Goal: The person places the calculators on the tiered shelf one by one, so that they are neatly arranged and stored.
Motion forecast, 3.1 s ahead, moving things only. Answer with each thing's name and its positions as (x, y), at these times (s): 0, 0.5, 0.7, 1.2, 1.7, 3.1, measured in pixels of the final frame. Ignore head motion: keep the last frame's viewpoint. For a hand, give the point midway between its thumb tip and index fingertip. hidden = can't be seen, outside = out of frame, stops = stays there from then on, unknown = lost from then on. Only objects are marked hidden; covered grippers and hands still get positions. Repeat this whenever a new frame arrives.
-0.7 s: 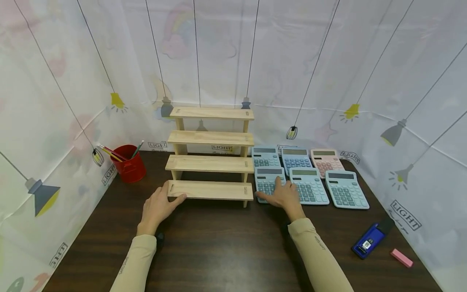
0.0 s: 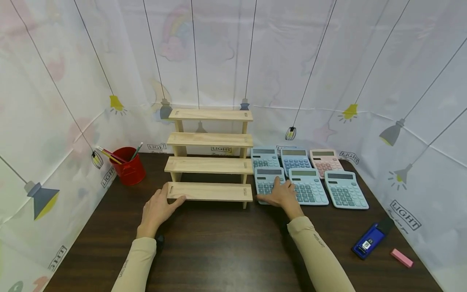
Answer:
light blue calculator: (271, 186) (278, 173) (282, 166) (263, 136) (250, 114) (217, 111)
right hand: (275, 184) (283, 174) (286, 167) (268, 138) (255, 118) (222, 114)

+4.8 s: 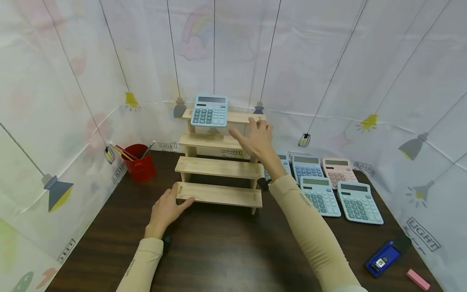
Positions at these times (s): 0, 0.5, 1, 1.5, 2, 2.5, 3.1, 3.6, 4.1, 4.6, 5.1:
light blue calculator with greenish display: (320, 196) (320, 196) (320, 196) (320, 195) (319, 196) (319, 195) (316, 194) (317, 193) (312, 177) (297, 154) (281, 133)
right hand: (248, 124) (288, 165) (316, 188) (323, 196) (322, 195) (321, 194) (319, 194) (320, 192) (315, 178) (301, 156) (285, 137)

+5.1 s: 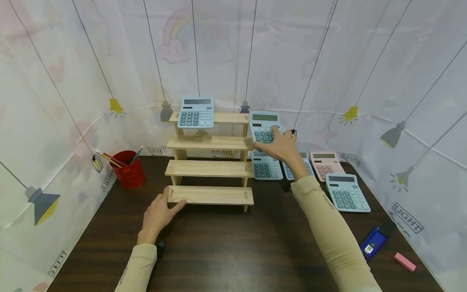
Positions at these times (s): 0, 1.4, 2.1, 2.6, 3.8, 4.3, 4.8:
light blue calculator with greenish display: (266, 131) (238, 114) (231, 113) stops
right hand: (271, 134) (244, 117) (236, 115) (247, 109) (272, 161) stops

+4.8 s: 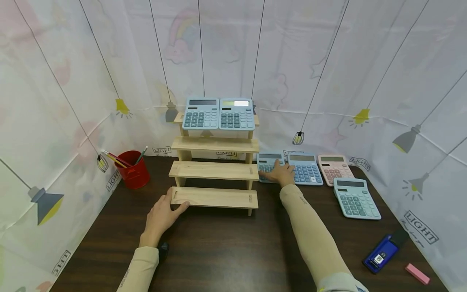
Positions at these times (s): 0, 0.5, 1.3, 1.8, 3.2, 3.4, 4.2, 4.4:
light blue calculator: (271, 168) (271, 168) (276, 164) (283, 164) (258, 152) (251, 152) (235, 149) (233, 149)
right hand: (276, 165) (274, 167) (280, 164) (287, 164) (262, 153) (256, 151) (240, 150) (237, 150)

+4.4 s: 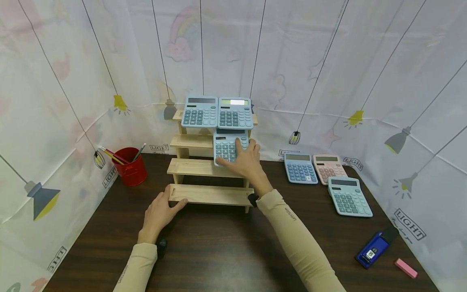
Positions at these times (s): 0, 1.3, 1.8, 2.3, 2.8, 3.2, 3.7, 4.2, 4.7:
light blue calculator: (231, 148) (207, 146) (203, 145) (199, 142) (195, 138) stops
right hand: (236, 148) (214, 152) (212, 153) (208, 150) (204, 145) (208, 151) (250, 156) (295, 163) (310, 174)

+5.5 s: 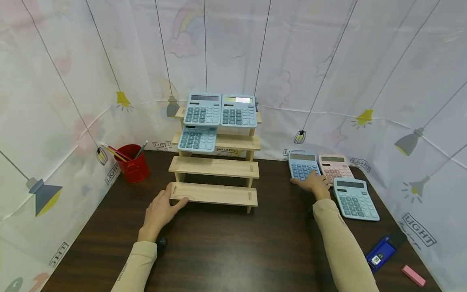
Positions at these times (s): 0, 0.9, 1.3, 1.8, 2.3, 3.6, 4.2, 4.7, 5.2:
blue calculator with darker blue keys: (305, 168) (304, 169) (303, 172) (302, 177) (300, 179) (267, 153) (256, 151) (243, 149) (237, 146)
right hand: (310, 173) (309, 173) (308, 176) (309, 181) (306, 182) (277, 158) (266, 156) (252, 155) (245, 150)

